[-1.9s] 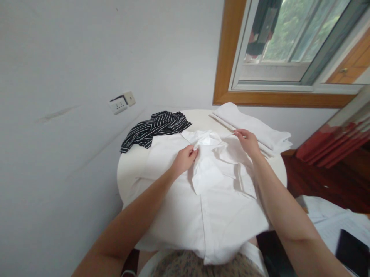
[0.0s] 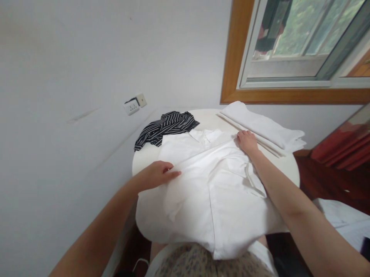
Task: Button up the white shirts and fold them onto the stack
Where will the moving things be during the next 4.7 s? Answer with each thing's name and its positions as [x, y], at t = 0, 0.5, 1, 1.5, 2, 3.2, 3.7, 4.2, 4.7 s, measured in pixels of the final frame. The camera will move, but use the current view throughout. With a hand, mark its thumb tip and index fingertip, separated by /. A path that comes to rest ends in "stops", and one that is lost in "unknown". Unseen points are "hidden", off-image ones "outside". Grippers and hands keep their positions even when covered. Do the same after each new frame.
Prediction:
left hand: [179, 173]/[167, 178] [164, 175]/[158, 181] [163, 175]/[159, 181] [164, 176]/[161, 179] [163, 175]/[159, 178] [172, 176]/[173, 168] [196, 189]/[203, 175] [192, 192]/[200, 177] [225, 179]/[230, 166]
right hand: [239, 138]/[238, 137] [240, 141]/[238, 138] [250, 170]/[242, 163] [278, 165]/[272, 167] [255, 167]/[246, 161] [226, 158]/[225, 148] [222, 162]/[219, 151] [240, 152]/[240, 144] [230, 141]/[233, 136]

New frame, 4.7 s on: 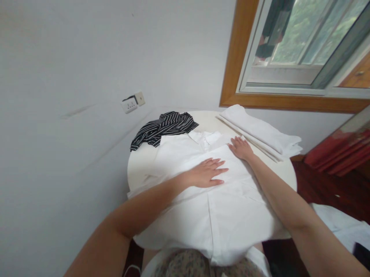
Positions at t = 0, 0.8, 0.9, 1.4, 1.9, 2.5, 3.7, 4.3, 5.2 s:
left hand: [223, 182]/[229, 169] [223, 184]/[229, 170] [222, 181]/[227, 167] [200, 140]/[198, 134] [201, 140]/[196, 134] [181, 137]/[181, 135] [177, 159]/[181, 160] [173, 160]/[180, 155] [191, 161]/[193, 155]
right hand: [229, 144]/[232, 138] [231, 141]/[236, 137] [231, 141]/[236, 137] [210, 137]/[211, 132] [215, 138]/[221, 132] [225, 138]/[226, 136] [241, 159]/[237, 157] [235, 163]/[223, 156] [229, 160]/[223, 159]

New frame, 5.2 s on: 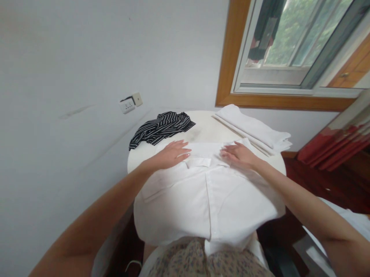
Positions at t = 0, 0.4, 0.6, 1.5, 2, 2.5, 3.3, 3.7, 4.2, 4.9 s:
left hand: [188, 157]/[190, 152] [201, 157]/[200, 149] [201, 157]/[197, 147] [197, 147]/[193, 139] [191, 146]/[194, 146] [189, 153]/[193, 148] [188, 145]/[190, 144] [190, 157]/[187, 158] [195, 145]/[196, 144] [186, 145]/[182, 139]
right hand: [225, 156]/[219, 156] [210, 154]/[212, 146] [221, 151]/[223, 144] [222, 141]/[226, 136] [226, 149]/[218, 143] [224, 152]/[217, 148] [229, 143]/[222, 140] [227, 155]/[222, 155] [218, 147]/[219, 152] [218, 142]/[220, 138]

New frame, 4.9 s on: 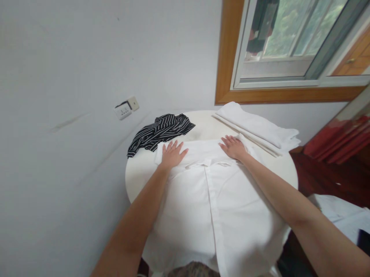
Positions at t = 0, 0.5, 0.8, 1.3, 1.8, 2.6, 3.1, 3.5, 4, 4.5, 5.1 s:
white button-up shirt: [211, 198] [211, 197] [211, 197] [209, 188] [206, 179] [205, 182] [206, 179] [208, 183] [208, 177] [206, 175] [206, 180]
left hand: [187, 150]/[182, 143] [168, 146]/[167, 142] [168, 146]/[156, 146] [162, 133]/[153, 135] [172, 137]/[171, 127] [197, 165]/[200, 155] [189, 188]/[193, 172] [189, 199]/[196, 186] [189, 166]/[190, 164] [164, 138]/[161, 133] [162, 136]/[162, 132]
right hand: [220, 144]/[223, 138] [235, 140]/[236, 138] [237, 140]/[243, 138] [241, 129]/[243, 128] [226, 132]/[223, 128] [212, 162]/[204, 156] [237, 191]/[231, 173] [248, 196]/[242, 177] [241, 169]/[239, 166] [226, 131]/[222, 126] [228, 126]/[227, 124]

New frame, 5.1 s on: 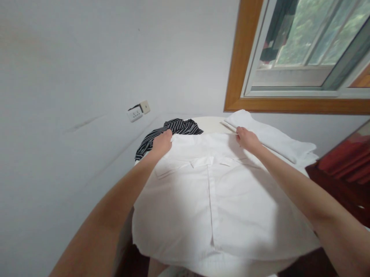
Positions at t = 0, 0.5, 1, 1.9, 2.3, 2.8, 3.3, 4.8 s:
white button-up shirt: [212, 191] [210, 164] [209, 160] [212, 173] [212, 174] [212, 174] [211, 140] [208, 152]
left hand: [170, 141]/[171, 137] [170, 129]/[169, 119] [212, 175]/[213, 164] [197, 209]/[203, 199] [184, 224]/[190, 214] [152, 211]/[165, 203] [167, 124]/[164, 124] [209, 147]/[208, 141]
right hand: [238, 136]/[237, 133] [231, 130]/[231, 124] [215, 183]/[211, 170] [265, 232]/[249, 198] [266, 228]/[252, 216] [287, 208]/[271, 202] [259, 127]/[261, 125] [211, 147]/[213, 140]

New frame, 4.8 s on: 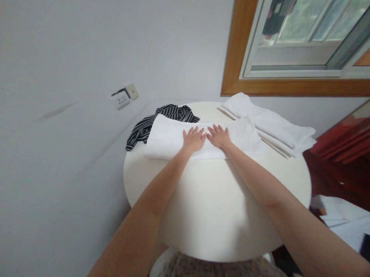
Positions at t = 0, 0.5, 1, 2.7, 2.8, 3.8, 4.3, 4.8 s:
white button-up shirt: [203, 140] [205, 155] [205, 155] [207, 156] [207, 157] [305, 103] [268, 120] [271, 122]
left hand: [205, 135]/[204, 129] [194, 149]/[191, 141] [168, 154]/[166, 144] [158, 150]/[146, 154] [160, 151]/[148, 154] [226, 75]/[221, 68] [226, 121]/[225, 113] [183, 129]/[179, 119]
right hand: [206, 135]/[209, 128] [214, 146]/[218, 139] [247, 146]/[250, 138] [256, 146]/[264, 150] [253, 147]/[261, 151] outside [297, 132]/[296, 131] [305, 138]/[315, 135]

